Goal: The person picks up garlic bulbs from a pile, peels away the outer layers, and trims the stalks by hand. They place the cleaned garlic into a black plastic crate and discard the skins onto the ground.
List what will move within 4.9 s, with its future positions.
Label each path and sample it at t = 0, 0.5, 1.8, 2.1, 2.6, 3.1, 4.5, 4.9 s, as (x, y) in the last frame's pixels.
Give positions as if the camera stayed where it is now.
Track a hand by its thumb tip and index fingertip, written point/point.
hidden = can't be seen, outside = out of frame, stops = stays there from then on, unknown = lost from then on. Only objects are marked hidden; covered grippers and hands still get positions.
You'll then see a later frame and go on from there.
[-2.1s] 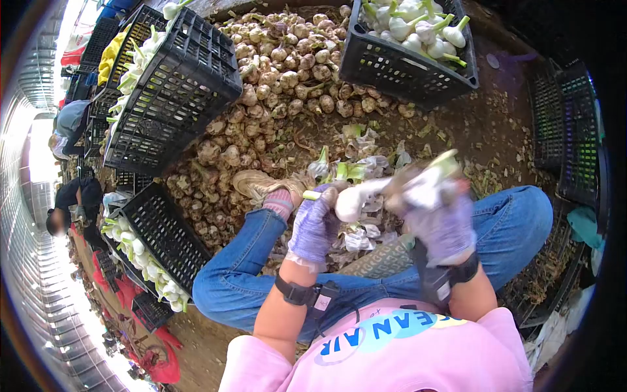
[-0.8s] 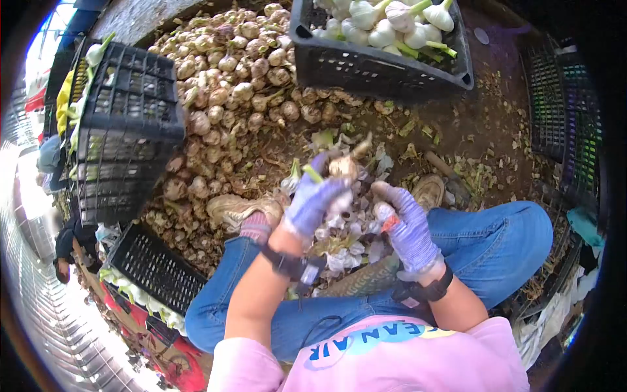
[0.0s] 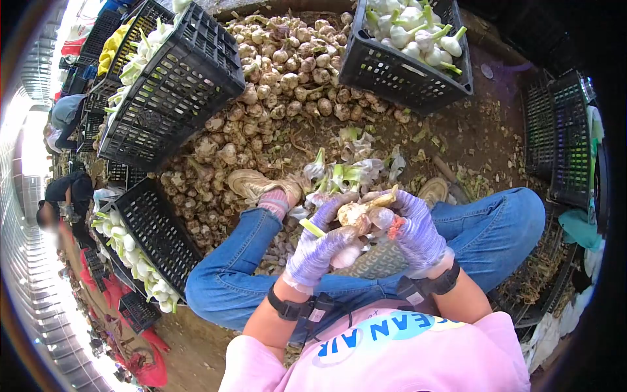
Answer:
garlic bulb with green stalk: (345, 255) (352, 251) (328, 228) (320, 219) (253, 191) hidden hidden hidden
garlic bulb with green stalk: (355, 217) (358, 212) (345, 199) (319, 177) (254, 155) hidden hidden hidden
left hand: (351, 232)/(355, 199) (359, 228)/(354, 195) (332, 209)/(329, 184) (302, 190)/(314, 179) (231, 156)/(241, 151) (142, 73)/(147, 73) (365, 228)/(356, 187) (349, 225)/(349, 191)
right hand: (375, 213)/(367, 200) (378, 213)/(369, 199) (405, 190)/(409, 177) (415, 203)/(427, 163) (387, 183)/(394, 179) (378, 196)/(381, 192) (382, 201)/(374, 191) (379, 215)/(370, 204)

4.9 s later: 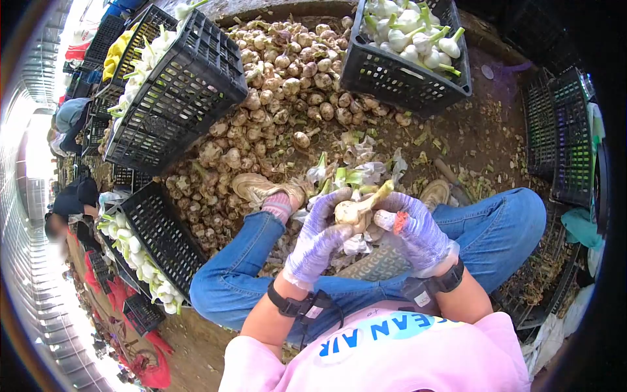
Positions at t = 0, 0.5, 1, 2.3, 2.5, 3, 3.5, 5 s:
garlic bulb with green stalk: (351, 215) (361, 224) (358, 219) (354, 216) (355, 217) (352, 219) (355, 214) (354, 211)
left hand: (348, 227)/(348, 193) (345, 215)/(363, 202) (372, 234)/(358, 193) (356, 227)/(352, 194) (361, 230)/(352, 191) (360, 231)/(346, 195) (356, 225)/(348, 199) (342, 220)/(341, 203)
right hand: (377, 217)/(368, 206) (374, 213)/(369, 203) (376, 215)/(368, 205) (385, 197)/(382, 191) (387, 195)/(385, 186) (371, 223)/(368, 209) (373, 208)/(370, 197) (413, 181)/(405, 165)

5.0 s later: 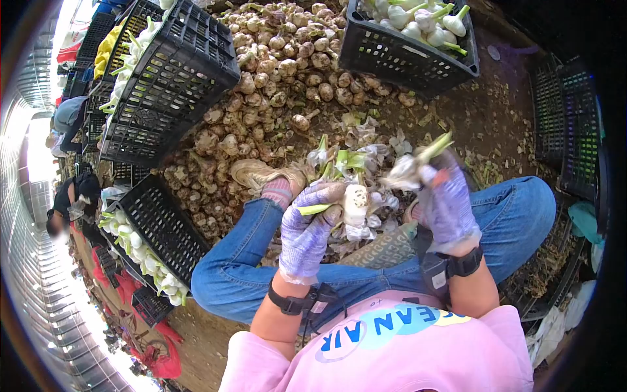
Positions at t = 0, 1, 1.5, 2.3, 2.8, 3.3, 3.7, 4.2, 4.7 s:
garlic bulb with green stalk: (354, 202) (324, 209) (322, 183) hidden hidden hidden hidden hidden hidden
large garlic bulb with thick stalk: (301, 122) (301, 122) (301, 122) (301, 122) (342, 131) (361, 213) (353, 220) (359, 187) (358, 198)
left hand: (340, 213)/(340, 193) (310, 208)/(312, 182) (300, 181)/(300, 164) (292, 113)/(284, 103) (352, 146)/(332, 113) (371, 228)/(358, 192) (332, 214)/(361, 192) (344, 192)/(342, 165) (367, 220)/(347, 179)
right hand: (418, 170)/(410, 152) (393, 197)/(390, 170) (355, 237)/(353, 222) (384, 183)/(374, 166) (380, 163)/(375, 148) (380, 202)/(369, 189) (382, 224)/(373, 207) (407, 193)/(384, 179) (384, 203)/(379, 185)

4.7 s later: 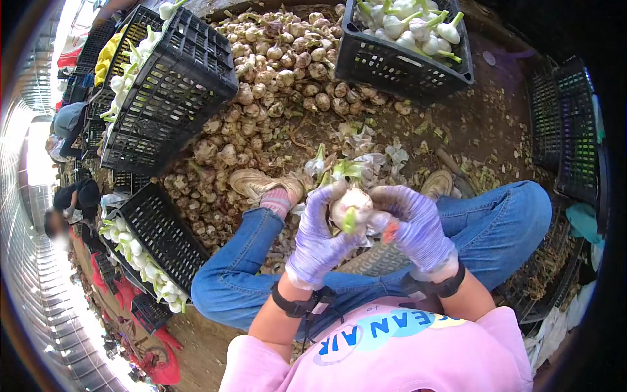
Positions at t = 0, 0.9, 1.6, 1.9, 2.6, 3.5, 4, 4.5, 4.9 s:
large garlic bulb with thick stalk: (352, 209) (335, 216) (324, 204) (352, 82) hidden (364, 9) stops
small garlic bulb with thin stalk: hidden hidden hidden hidden (340, 91) (351, 221) (352, 221) (352, 212) (351, 209)
left hand: (362, 230)/(341, 190) (317, 205)/(332, 190) (300, 205)/(314, 179) (315, 115)/(325, 90) (346, 103)/(347, 90) (363, 241)/(347, 203) (363, 244)/(349, 201) (342, 206)/(349, 192) (344, 204)/(354, 193)
right hand: (377, 213)/(373, 196) (397, 190)/(399, 173) (385, 195)/(384, 177) (380, 201)/(374, 189) (386, 167)/(385, 160) (366, 212)/(360, 199) (370, 221)/(361, 207) (372, 222)/(369, 204) (385, 204)/(362, 201)

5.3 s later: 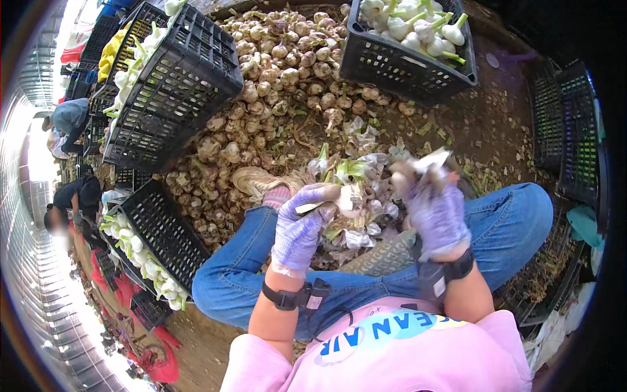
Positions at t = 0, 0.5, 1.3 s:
small garlic bulb with thin stalk: (348, 200) (359, 207) (343, 191)
left hand: (337, 209)/(333, 189) (354, 224)/(366, 208) (319, 192)/(321, 179)
right hand: (425, 178)/(409, 166) (374, 219)/(376, 198) (357, 210)/(352, 195)

